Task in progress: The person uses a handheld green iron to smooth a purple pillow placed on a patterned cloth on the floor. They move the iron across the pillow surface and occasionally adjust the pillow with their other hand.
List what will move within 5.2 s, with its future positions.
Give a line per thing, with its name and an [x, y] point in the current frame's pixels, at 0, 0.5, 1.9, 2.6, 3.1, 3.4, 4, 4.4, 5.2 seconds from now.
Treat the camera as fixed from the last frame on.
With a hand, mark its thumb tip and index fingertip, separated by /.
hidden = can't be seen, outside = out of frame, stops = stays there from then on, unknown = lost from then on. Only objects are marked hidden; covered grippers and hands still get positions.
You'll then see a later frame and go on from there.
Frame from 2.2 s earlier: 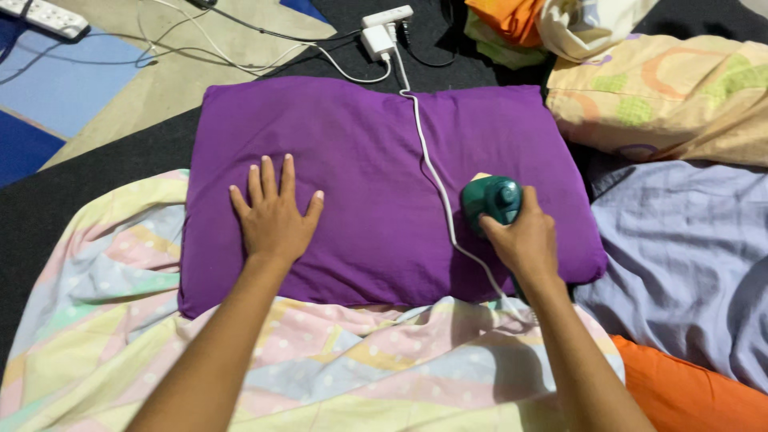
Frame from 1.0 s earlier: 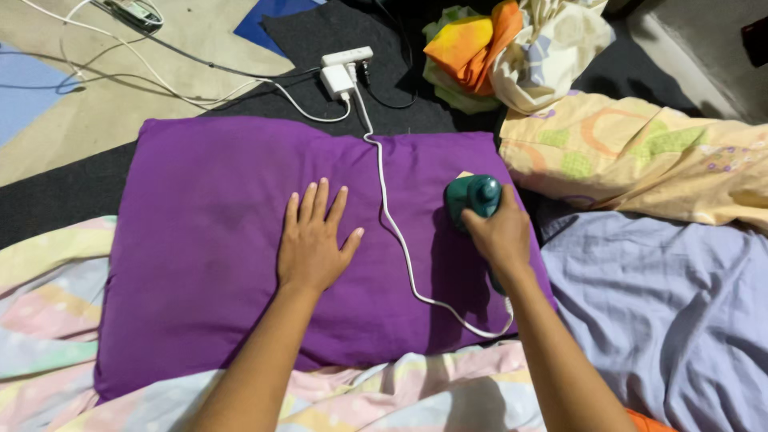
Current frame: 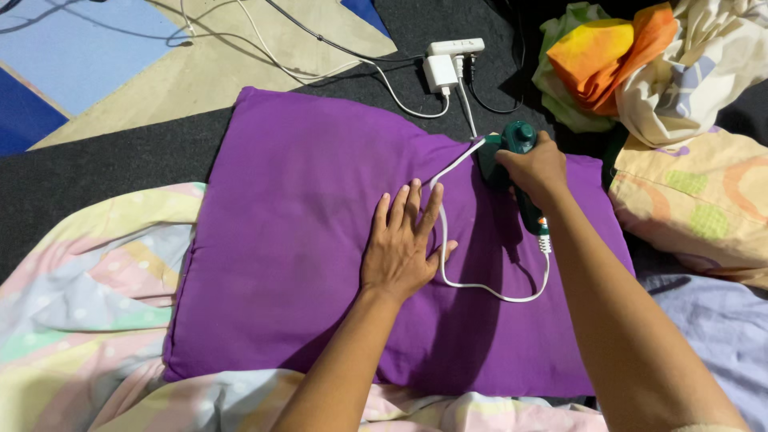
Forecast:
green handheld iron: [515, 168] [518, 216] [474, 162] [465, 249] [458, 175] [452, 144] [461, 179] [472, 244] [435, 140]
left hand: [456, 240]/[438, 182] [429, 216]/[407, 181] [413, 207]/[381, 160] [401, 210]/[366, 162] [401, 201]/[363, 155] [400, 197]/[361, 152] [397, 196]/[359, 157] [385, 203]/[354, 158] [385, 194]/[352, 150]
right hand: [500, 158]/[525, 148] [501, 204]/[515, 190] [455, 152]/[477, 143] [453, 246]/[475, 227] [438, 164]/[462, 148] [432, 134]/[455, 126] [439, 172]/[460, 156] [456, 240]/[467, 214] [415, 127]/[435, 122]

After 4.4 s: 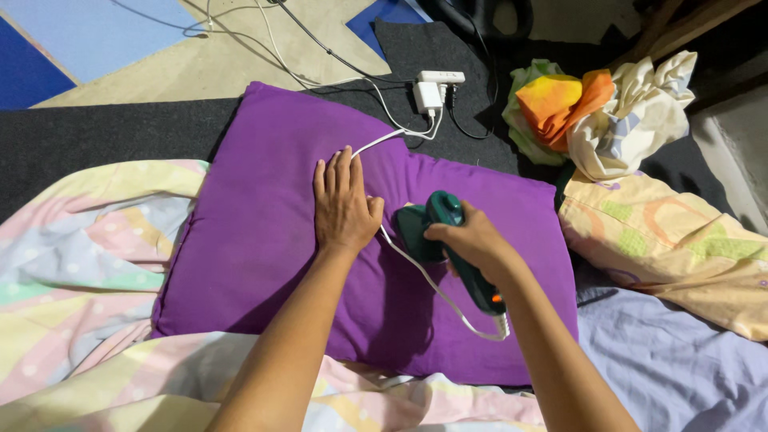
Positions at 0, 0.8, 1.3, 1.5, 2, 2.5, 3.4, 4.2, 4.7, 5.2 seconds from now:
green handheld iron: [443, 238] [420, 151] [425, 182] [422, 217] [463, 230] [465, 186] [470, 261] [475, 191] [502, 267] [498, 252]
left hand: [372, 195]/[351, 152] [373, 187]/[350, 145] [371, 192]/[352, 148] [375, 192]/[354, 155] [387, 208]/[383, 194] [391, 209]/[384, 189] [404, 236]/[398, 198] [413, 229]/[402, 188] [410, 236]/[400, 195] [438, 266]/[432, 206]
right hand: [429, 231]/[441, 213] [404, 137]/[422, 136] [406, 169]/[420, 171] [411, 210]/[428, 195] [449, 218]/[474, 215] [454, 172]/[477, 174] [457, 250]/[484, 244] [463, 183]/[497, 180] [488, 258]/[523, 253] [488, 241]/[520, 239]

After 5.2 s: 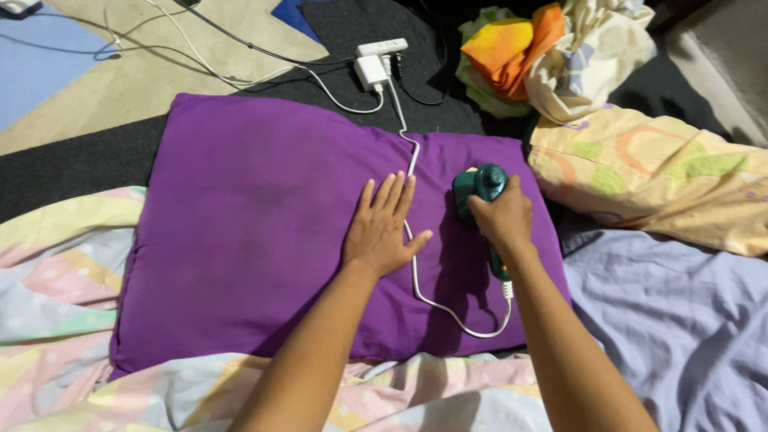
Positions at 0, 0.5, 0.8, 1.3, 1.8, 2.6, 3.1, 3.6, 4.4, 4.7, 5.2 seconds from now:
green handheld iron: [485, 205] [489, 149] [492, 152] [512, 232] [484, 201] [500, 191] [499, 180] [497, 181] [494, 183] [487, 189] [508, 216]
left hand: [428, 233]/[408, 174] [435, 226]/[403, 174] [432, 226]/[404, 173] [426, 232]/[398, 179] [421, 227]/[398, 180] [404, 96]/[405, 46] [399, 92]/[396, 61] [418, 96]/[414, 51] [429, 1]/outside [384, 71]/[372, 56] [390, 169]/[370, 139]
right hand: [473, 196]/[504, 187] [477, 142]/[506, 135] [477, 144]/[509, 132] [498, 222]/[527, 213] [492, 167]/[492, 182] [504, 155]/[502, 167] [503, 141]/[500, 155] [503, 140]/[499, 156] [500, 142]/[498, 155] [490, 149]/[500, 165] [508, 184]/[521, 204]

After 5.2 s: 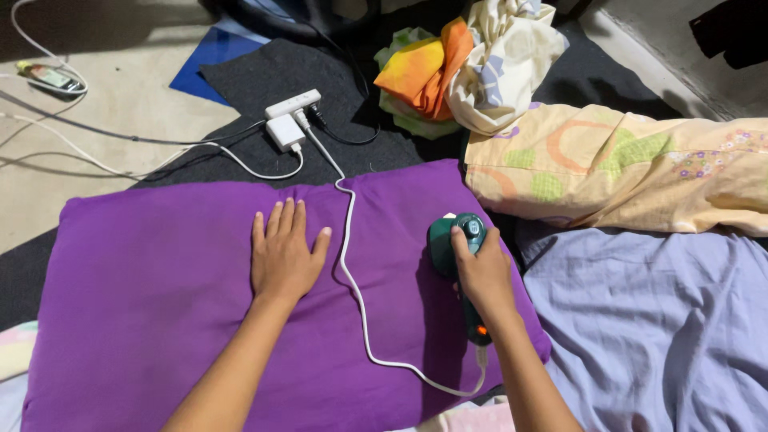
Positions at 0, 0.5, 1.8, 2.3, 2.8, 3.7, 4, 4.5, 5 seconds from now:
green handheld iron: [463, 262] [460, 181] [498, 292] [488, 212] [493, 241] [477, 325] [492, 318] [332, 272] [332, 283]
left hand: [325, 232]/[297, 201] [328, 226]/[310, 201] [321, 233]/[305, 207] [331, 231]/[306, 204] [326, 235]/[299, 203] [241, 371]/[264, 293] [259, 339]/[242, 276] [261, 338]/[229, 276] [256, 340]/[217, 277]
right hand: [454, 228]/[475, 243] [440, 158]/[464, 161] [475, 268]/[496, 267] [472, 187]/[486, 201] [475, 214]/[495, 224] [460, 311]/[487, 307] [471, 311]/[493, 292] [321, 285]/[350, 255] [320, 293]/[344, 263]

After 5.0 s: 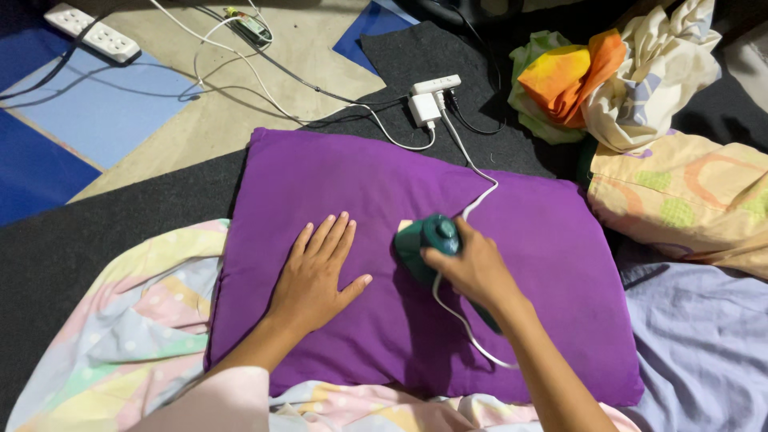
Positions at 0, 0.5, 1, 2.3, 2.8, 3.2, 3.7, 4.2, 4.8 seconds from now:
green handheld iron: [436, 250] [506, 267] [440, 347] [342, 368] [494, 361] [447, 324] [432, 315] [564, 315] [523, 275]
left hand: [369, 279]/[350, 222] [335, 277]/[313, 224] [325, 352]/[297, 275] [276, 393]/[247, 301] [280, 347]/[254, 282] [297, 331]/[270, 267] [294, 328]/[270, 266] [293, 327]/[268, 267] [287, 330]/[263, 270]
right hand: [428, 254]/[446, 236] [494, 264]/[517, 257] [441, 374]/[441, 324] [342, 410]/[340, 349] [490, 396]/[491, 337] [447, 360]/[449, 306] [428, 342]/[436, 294] [547, 321]/[574, 307] [509, 273]/[531, 268]

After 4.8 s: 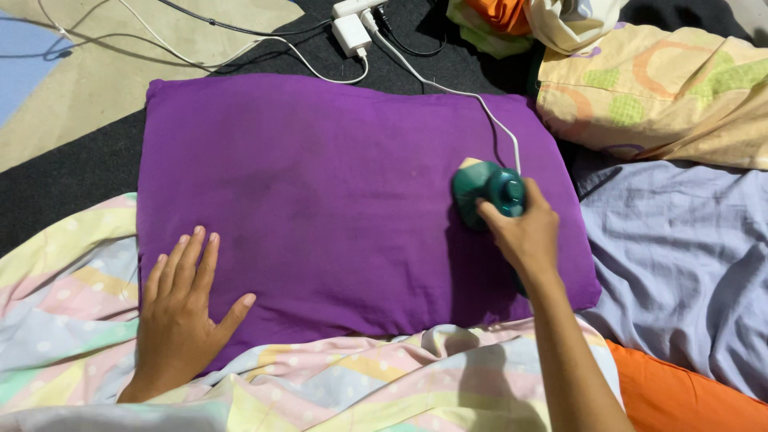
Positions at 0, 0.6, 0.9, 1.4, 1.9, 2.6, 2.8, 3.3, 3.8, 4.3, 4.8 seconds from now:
green handheld iron: [493, 200] [395, 209] [387, 205] [387, 205] [341, 168] [343, 19] [393, 196] [389, 223] [465, 265] [541, 265] [557, 284]
left hand: [252, 295]/[212, 237] [250, 297]/[210, 238] [248, 297]/[208, 239] [309, 219]/[302, 205] [367, 156]/[336, 181] [344, 82]/[309, 56] [374, 224]/[361, 188] [392, 266]/[371, 216] [466, 298]/[437, 264] [548, 291]/[512, 264] [565, 310]/[527, 274]
right hand: [479, 201]/[502, 193] [403, 172]/[397, 191] [425, 187]/[421, 186] [512, 220]/[542, 202] [511, 225]/[534, 205] [509, 228]/[531, 208] [509, 228]/[531, 208] [576, 258]/[565, 268] [677, 299]/[636, 259] [687, 283]/[603, 249] [692, 291]/[599, 255]

